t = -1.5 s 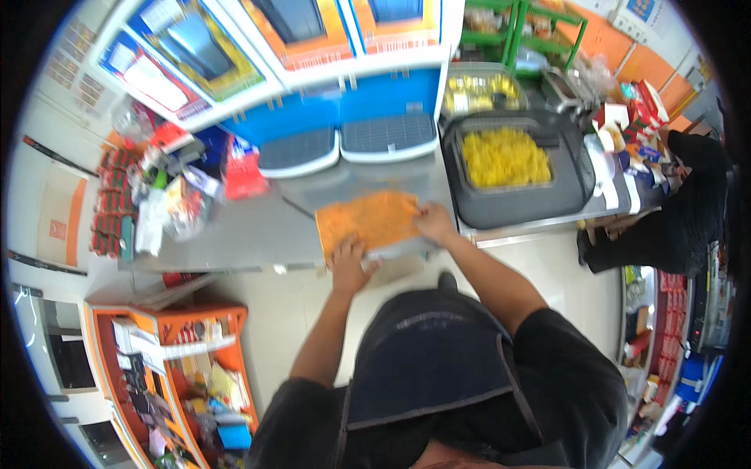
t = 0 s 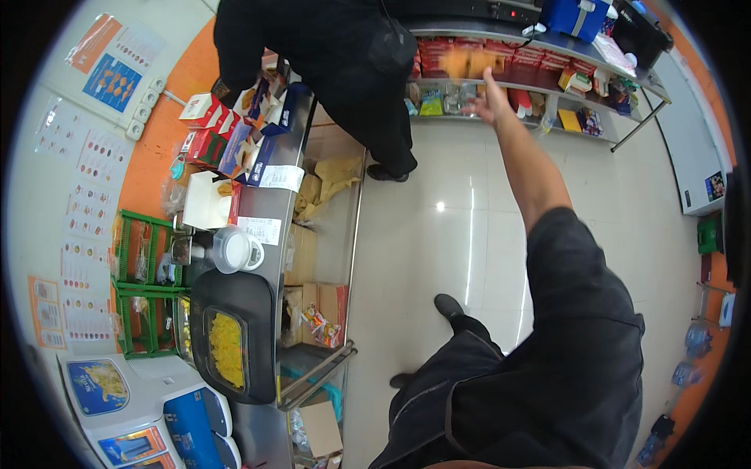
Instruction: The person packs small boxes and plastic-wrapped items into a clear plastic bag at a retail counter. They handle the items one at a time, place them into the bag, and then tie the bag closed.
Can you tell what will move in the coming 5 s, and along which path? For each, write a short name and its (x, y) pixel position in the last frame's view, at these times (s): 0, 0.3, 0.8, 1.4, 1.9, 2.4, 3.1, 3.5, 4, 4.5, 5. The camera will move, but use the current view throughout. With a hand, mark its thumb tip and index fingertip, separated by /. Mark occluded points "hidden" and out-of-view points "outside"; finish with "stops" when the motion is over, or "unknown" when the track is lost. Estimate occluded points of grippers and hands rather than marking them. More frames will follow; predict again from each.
orange cloth: (472, 61) (498, 21) (498, 21) hidden hidden hidden hidden hidden hidden hidden hidden
left hand: (389, 404)/(386, 404) (384, 384)/(383, 384) (404, 425)/(403, 431) outside outside/(442, 468) outside outside outside outside outside outside
right hand: (481, 80)/(471, 86) (483, 233)/(484, 233) (497, 291)/(498, 285) (383, 357)/(385, 356) outside outside outside outside outside outside outside

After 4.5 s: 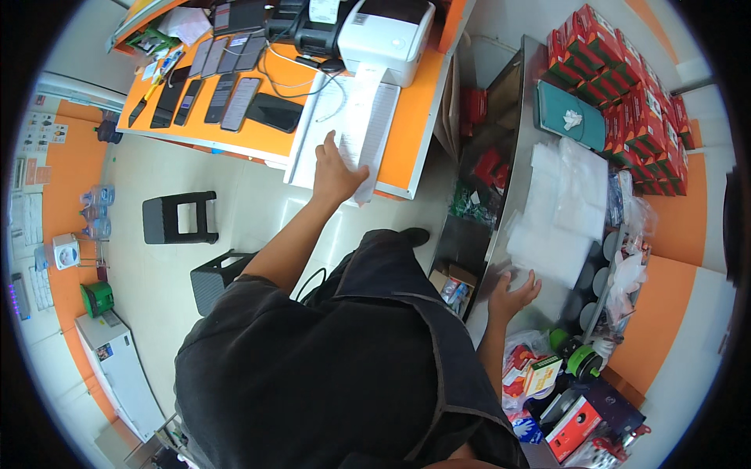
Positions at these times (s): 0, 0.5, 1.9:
printed paper receipt: (325, 11) (325, 11) (273, 31)
left hand: (365, 172)/(327, 136) (315, 79)/(290, 58) (231, 29)/(222, 26)
right hand: (508, 275)/(533, 272) (426, 299)/(435, 290) (257, 24)/(278, 18)

